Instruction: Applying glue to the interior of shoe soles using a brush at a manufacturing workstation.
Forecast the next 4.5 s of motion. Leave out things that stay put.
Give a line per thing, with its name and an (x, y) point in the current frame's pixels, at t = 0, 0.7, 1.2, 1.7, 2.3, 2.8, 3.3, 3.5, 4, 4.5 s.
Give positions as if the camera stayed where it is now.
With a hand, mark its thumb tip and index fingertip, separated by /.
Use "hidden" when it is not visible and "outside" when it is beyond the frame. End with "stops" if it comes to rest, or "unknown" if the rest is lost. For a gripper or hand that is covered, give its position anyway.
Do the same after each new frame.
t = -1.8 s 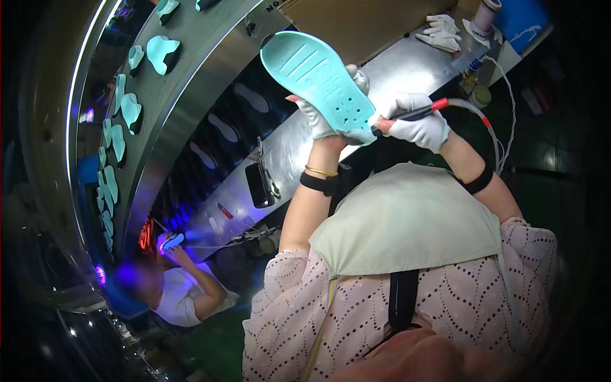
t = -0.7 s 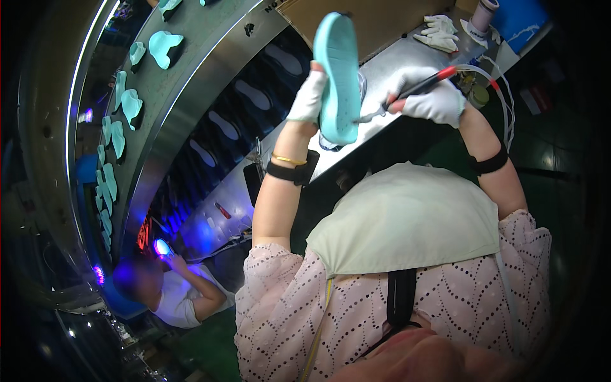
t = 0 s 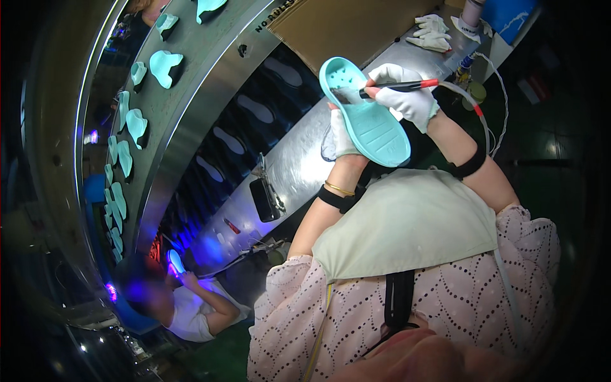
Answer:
glue brush with black and red handle: (391, 88) (395, 116) (401, 114) (393, 131) (381, 140) (393, 115) (367, 140) (371, 125) (377, 67) (360, 86)
turquoise shoe sole: (365, 113) (338, 109) (346, 91) (337, 93) (352, 109) (346, 108) (321, 105) (316, 112) (318, 119) (303, 111)
left hand: (328, 100)/(363, 87) (297, 99)/(338, 81) (310, 102)/(351, 77) (298, 98)/(341, 75) (317, 90)/(346, 93) (316, 90)/(349, 92) (295, 109)/(328, 88) (293, 115)/(318, 95) (296, 119)/(335, 100) (283, 114)/(322, 94)
right hand: (372, 90)/(370, 84) (376, 126)/(373, 120) (383, 118)/(382, 109) (372, 140)/(373, 133) (374, 159)/(365, 148) (381, 131)/(376, 120) (349, 142)/(351, 140) (347, 128)/(349, 127) (358, 59)/(357, 57) (343, 92)/(343, 85)

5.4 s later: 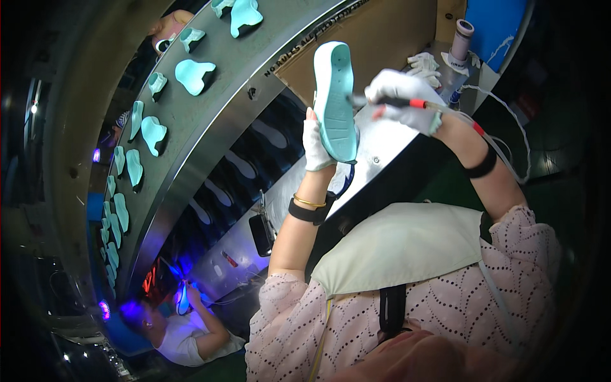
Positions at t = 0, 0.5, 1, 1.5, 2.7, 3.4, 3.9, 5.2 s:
glue brush with black and red handle: (387, 100) (449, 87) (436, 98) (394, 131) (389, 171) (387, 179) (383, 178) (380, 165)
turquoise shoe sole: (336, 102) outside outside hidden hidden hidden hidden hidden
turquoise shoe sole: (245, 16) (249, 12) (246, 35) (346, 187) (337, 176) (319, 167) (345, 160) (353, 183)
left hand: (305, 109)/(336, 96) outside (216, 50)/(221, 45) (297, 145)/(343, 131) (312, 178)/(355, 154) (280, 171)/(344, 139) (318, 138)/(354, 141) (318, 168)/(347, 154)
right hand: (381, 108)/(379, 100) (436, 82)/(429, 71) (427, 100)/(419, 91) (383, 135)/(379, 126) (376, 176)/(375, 173) (376, 186)/(376, 179) (375, 198)/(373, 190) (361, 169)/(360, 163)

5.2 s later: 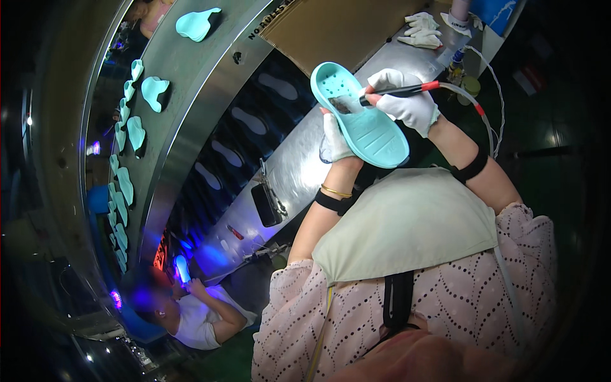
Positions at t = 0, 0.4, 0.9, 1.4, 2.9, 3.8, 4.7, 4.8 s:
glue brush with black and red handle: (390, 93) (387, 116) (391, 126) (393, 120) (378, 101) (357, 85) (362, 90) (356, 104)
turquoise shoe sole: (361, 117) (343, 113) (330, 110) (334, 83) (341, 97) (314, 97) (306, 97) (302, 97)
left hand: (321, 108)/(351, 93) (301, 108)/(334, 86) (289, 104)/(327, 83) (299, 107)/(336, 82) (306, 91)/(344, 93) (283, 117)/(318, 95) (270, 111)/(303, 96) (268, 113)/(303, 97)
right hand: (370, 98)/(367, 92) (373, 127)/(368, 119) (375, 129)/(374, 126) (373, 133)/(374, 124) (366, 116)/(366, 109) (343, 76)/(340, 73) (344, 93)/(348, 98) (334, 99)/(345, 111)

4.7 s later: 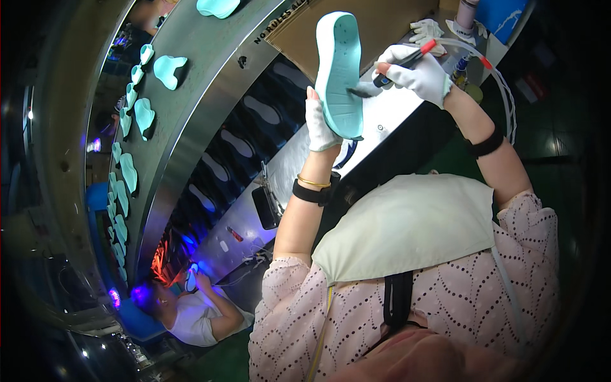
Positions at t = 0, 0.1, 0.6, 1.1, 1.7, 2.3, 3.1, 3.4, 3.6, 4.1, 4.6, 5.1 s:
glue brush with black and red handle: (396, 70) (391, 83) (381, 77) (436, 26) (418, 47) (376, 106) (385, 143) (378, 144) (378, 147) (371, 150) (370, 155) (378, 114)
turquoise shoe sole: (340, 76) (337, 76) (325, 72) outside hidden hidden hidden hidden hidden hidden hidden hidden
turquoise shoe sole: (218, 7) (218, 7) (218, 7) (218, 7) (219, 29) (344, 168) (344, 165) (319, 143) (303, 141) (301, 132) (326, 132) (285, 112)
left hand: (306, 88)/(336, 76) (304, 89)/(337, 76) (294, 84)/(327, 68) outside (178, 61)/(184, 50) (288, 131)/(342, 107) (312, 159)/(361, 137) (293, 151)/(335, 115) (275, 154)/(321, 110) (265, 141)/(324, 106) (299, 111)/(338, 113) (235, 133)/(274, 98)
right hand: (381, 72)/(382, 77) (372, 77)/(380, 90) (375, 63)/(370, 62) (417, 31)/(416, 19) (415, 47)/(409, 37) (362, 111)/(359, 100) (373, 149)/(369, 143) (364, 149)/(362, 144) (360, 155)/(360, 149) (359, 165)/(356, 154) (362, 170)/(360, 164) (370, 129)/(362, 115)

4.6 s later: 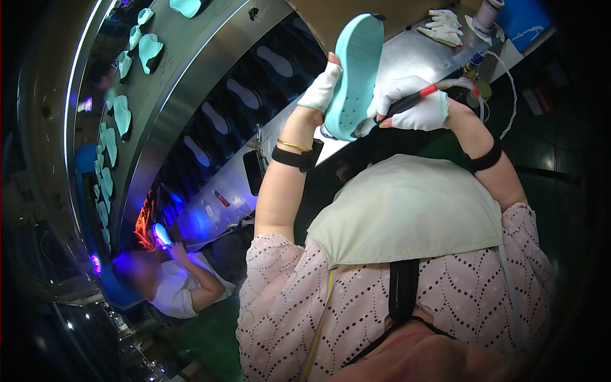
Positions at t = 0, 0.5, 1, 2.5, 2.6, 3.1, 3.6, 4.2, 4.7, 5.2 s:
glue brush with black and red handle: (399, 108) (418, 64) (389, 70) (389, 113) (391, 104) (381, 104) (385, 95) (377, 90) (356, 105) (363, 92)
turquoise shoe sole: (354, 76) (314, 46) (367, 97) (328, 55) (330, 56) (354, 62) (349, 80) (329, 66) (325, 68) (318, 80)
left hand: (327, 53)/(363, 66) (252, 62)/(299, 36) (333, 83)/(367, 75) (291, 72)/(333, 44) (291, 69)/(336, 44) (310, 54)/(345, 54) (324, 55)/(342, 62) (295, 75)/(333, 56) (296, 84)/(325, 68) (291, 89)/(329, 71)
right hand: (387, 122)/(387, 115) (407, 77)/(401, 61) (377, 66)/(376, 61) (372, 116)/(374, 108) (373, 111)/(375, 105) (368, 118)/(365, 107) (382, 112)/(376, 101) (355, 97)/(355, 96) (338, 99)/(340, 95) (350, 97)/(348, 84)

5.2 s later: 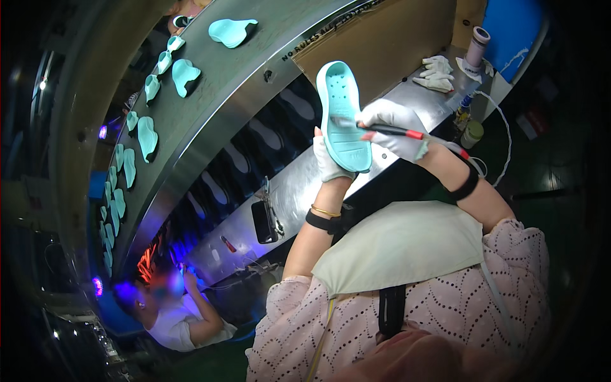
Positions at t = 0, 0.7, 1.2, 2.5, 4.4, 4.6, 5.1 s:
glue brush with black and red handle: (382, 129) (391, 125) (441, 66) (370, 139) (358, 169) (361, 177) (360, 176)
turquoise shoe sole: (344, 117) (344, 108) (330, 18) hidden hidden hidden hidden
turquoise shoe sole: (231, 32) (231, 32) (231, 32) (342, 191) (296, 165) (293, 163) (322, 157)
left hand: (317, 126)/(350, 111) (313, 116)/(347, 108) (287, 16)/(324, 6) (285, 157)/(326, 138) (269, 182)/(304, 143) (260, 178)/(309, 141) (290, 152)/(326, 141)
right hand: (370, 133)/(369, 121) (375, 120)/(382, 130) (441, 60)/(426, 57) (363, 143)/(358, 134) (346, 182)/(345, 178) (347, 184)/(348, 180) (354, 195)/(350, 186)

